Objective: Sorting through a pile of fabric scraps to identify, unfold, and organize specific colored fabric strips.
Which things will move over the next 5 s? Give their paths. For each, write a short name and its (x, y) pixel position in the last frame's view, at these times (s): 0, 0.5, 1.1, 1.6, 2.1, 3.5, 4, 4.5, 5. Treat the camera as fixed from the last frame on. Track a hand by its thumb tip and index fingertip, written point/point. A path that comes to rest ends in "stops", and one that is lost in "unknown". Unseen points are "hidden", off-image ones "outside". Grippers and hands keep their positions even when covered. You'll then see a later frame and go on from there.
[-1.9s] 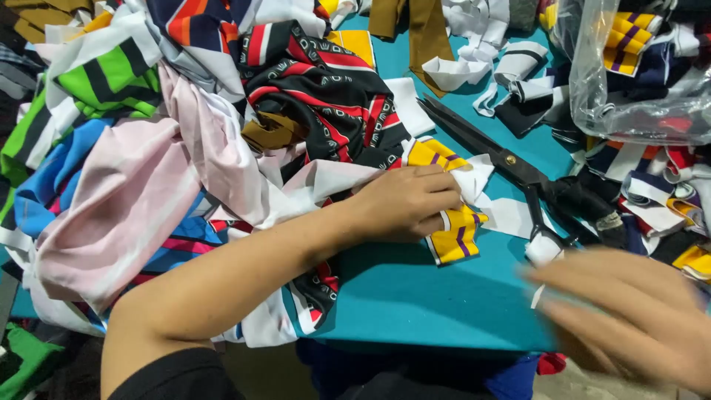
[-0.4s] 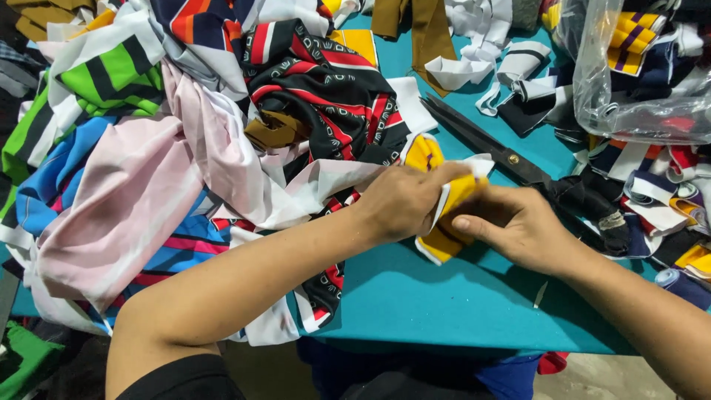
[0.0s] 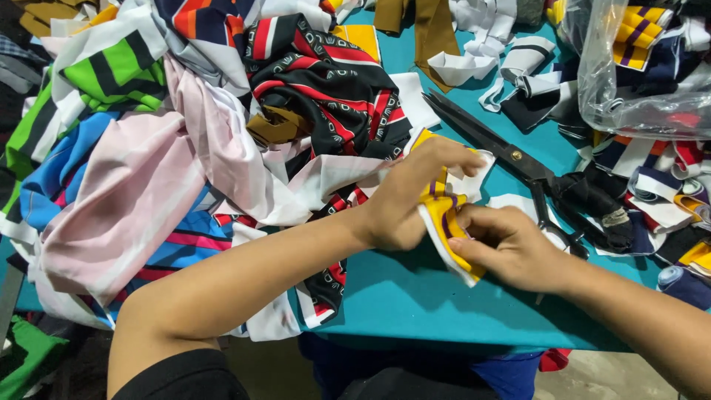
yellow fabric strip with purple stripe and white edges: (447, 213) (429, 242) (437, 163) (494, 197) (490, 192) (457, 126) (421, 166) (456, 233) (429, 252)
left hand: (434, 216)/(483, 168) (537, 132)/(568, 120) (569, 236)/(594, 192) (480, 194)/(502, 177) (472, 193)/(512, 150) (406, 22)/outside (323, 118)/(342, 105) (461, 225)/(472, 181) (413, 249)/(413, 237)
right hand: (452, 242)/(453, 242) (451, 265)/(433, 251) (564, 243)/(558, 241) (516, 177)/(500, 183) (513, 188)/(493, 178) (497, 239)/(473, 228) (507, 223)/(480, 190) (499, 242)/(472, 235) (496, 262)/(479, 259)

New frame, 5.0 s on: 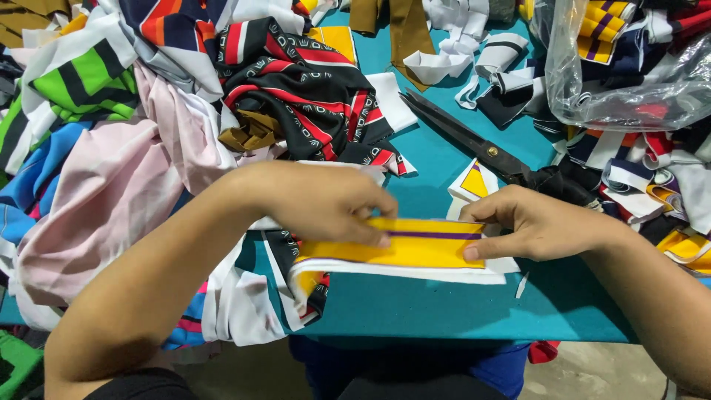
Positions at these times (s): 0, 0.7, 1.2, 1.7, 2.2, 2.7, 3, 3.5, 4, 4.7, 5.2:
yellow fabric strip with purple stripe and white edges: (405, 247) (433, 221) (384, 206) (370, 186) (359, 169) (348, 159) (347, 162) (352, 177) (359, 185) (394, 227) (395, 229)
left hand: (387, 244)/(390, 233) (437, 230)/(441, 192) (420, 210)/(396, 203) (385, 179)/(356, 170) (345, 163)/(349, 143) (321, 144)/(312, 133) (292, 134)/(302, 131) (362, 130)/(384, 128) (439, 211)/(450, 208) (442, 196)/(443, 192) (443, 209)/(433, 191)
right hand: (471, 254)/(457, 252) (456, 233)/(440, 237) (461, 223)/(452, 194) (474, 199)/(458, 189) (491, 172)/(469, 160) (487, 191)/(468, 189) (486, 198)/(465, 190) (486, 166)/(470, 166) (459, 202)/(450, 206) (466, 187)/(461, 179) (453, 193)/(439, 199)

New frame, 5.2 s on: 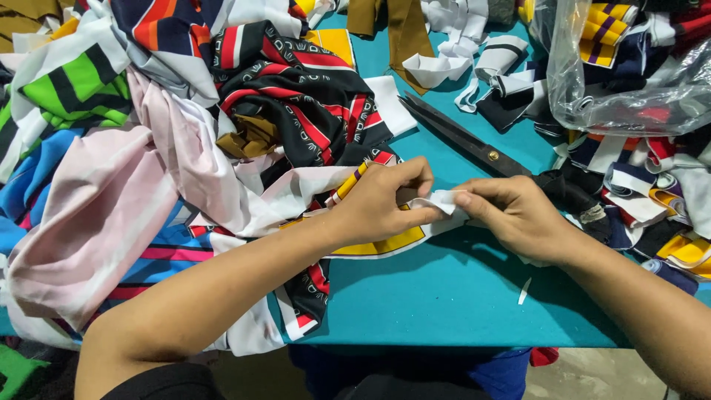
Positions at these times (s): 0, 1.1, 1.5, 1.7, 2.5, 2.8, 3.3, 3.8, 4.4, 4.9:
yellow fabric strip with purple stripe and white edges: (394, 236) (427, 169) (409, 169) (422, 188) (441, 241) (456, 220) (472, 205) (490, 202) (517, 203) (580, 219)
left hand: (442, 215)/(432, 197) (419, 163)/(429, 155) (409, 144)/(415, 138) (414, 192)/(422, 176) (209, 267)/(214, 263) (250, 234)/(256, 221) (304, 217)/(310, 191) (325, 210)/(332, 190) (385, 238)/(391, 225) (415, 244)/(427, 228)
right hand: (453, 199)/(438, 205) (572, 134)/(556, 133) (509, 145)/(498, 136) (506, 138)/(495, 133) unknown

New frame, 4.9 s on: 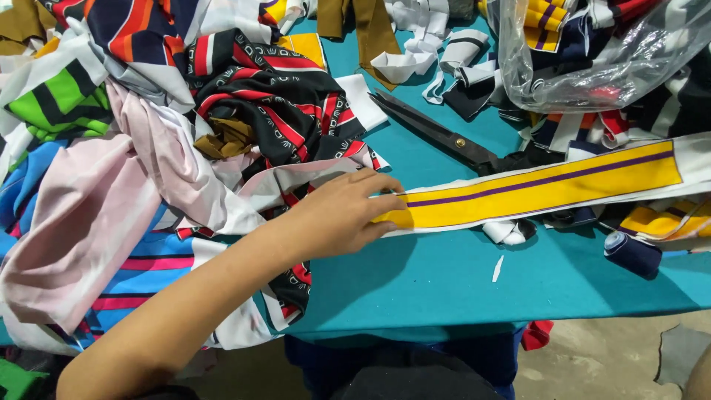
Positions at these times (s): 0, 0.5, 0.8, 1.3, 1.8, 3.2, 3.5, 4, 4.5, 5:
yellow fabric strip with purple stripe and white edges: (539, 189) (457, 203) (447, 199) (422, 207) (423, 205) (421, 206) (420, 204) (417, 206) (424, 208) (425, 209)
left hand: (391, 226)/(402, 210) (348, 187)/(353, 185) (340, 180)/(348, 180) (362, 203)/(351, 196) (350, 196)/(348, 195) (354, 206)/(349, 199) (347, 206)/(344, 193) (360, 204)/(353, 192) (374, 240)/(393, 206) (372, 238)/(386, 210)

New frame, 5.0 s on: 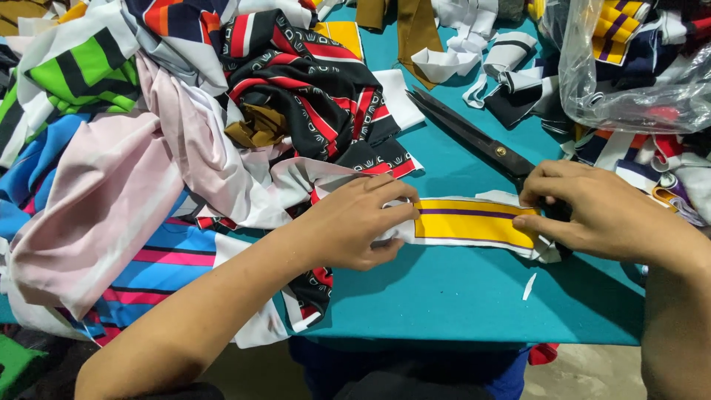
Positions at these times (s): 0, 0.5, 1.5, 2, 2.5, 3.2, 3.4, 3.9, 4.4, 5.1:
yellow fabric strip with purple stripe and white edges: (458, 221) (473, 195) (404, 221) (424, 212) (425, 212) (439, 209) (442, 207) (432, 211) (427, 215) (430, 219)
left hand: (401, 247)/(418, 219) (403, 244)/(414, 224) (374, 188)/(394, 182) (385, 242)/(412, 218) (393, 219)/(406, 204) (406, 229)/(421, 213) (410, 248)/(424, 237) (411, 233)/(422, 233) (407, 227)/(424, 211) (412, 230)/(406, 225)
right hand: (518, 227)/(521, 212) (538, 171)/(540, 160) (407, 222)/(399, 198) (509, 175)/(508, 159) (482, 198)/(477, 187) (461, 187)/(462, 172) (460, 187)/(458, 166) (441, 199)/(437, 178) (433, 221)/(424, 203) (432, 214)/(437, 206)

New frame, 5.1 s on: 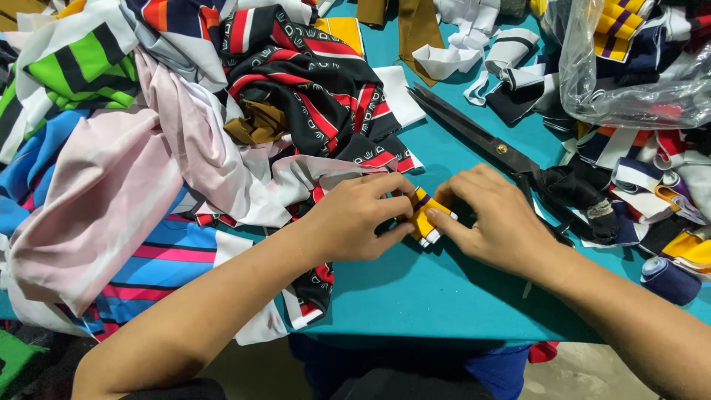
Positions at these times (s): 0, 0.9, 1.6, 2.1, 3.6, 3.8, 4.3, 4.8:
yellow fabric strip with purple stripe and white edges: (429, 216) (436, 192) (429, 208) (431, 203) (425, 205) (424, 216) (426, 209) (423, 196)
left hand: (411, 226)/(405, 221) (412, 209)/(426, 179) (415, 223)/(428, 187) (411, 216)/(422, 185) (414, 222)/(415, 212) (417, 227)/(416, 216) (415, 214)/(419, 200) (410, 210)/(428, 182)
right hand: (431, 211)/(436, 203) (443, 199)/(440, 191) (431, 218)/(435, 209) (432, 205)/(424, 194) (429, 226)/(425, 214) (430, 223)/(419, 211) (433, 208)/(422, 196) (441, 198)/(430, 191)

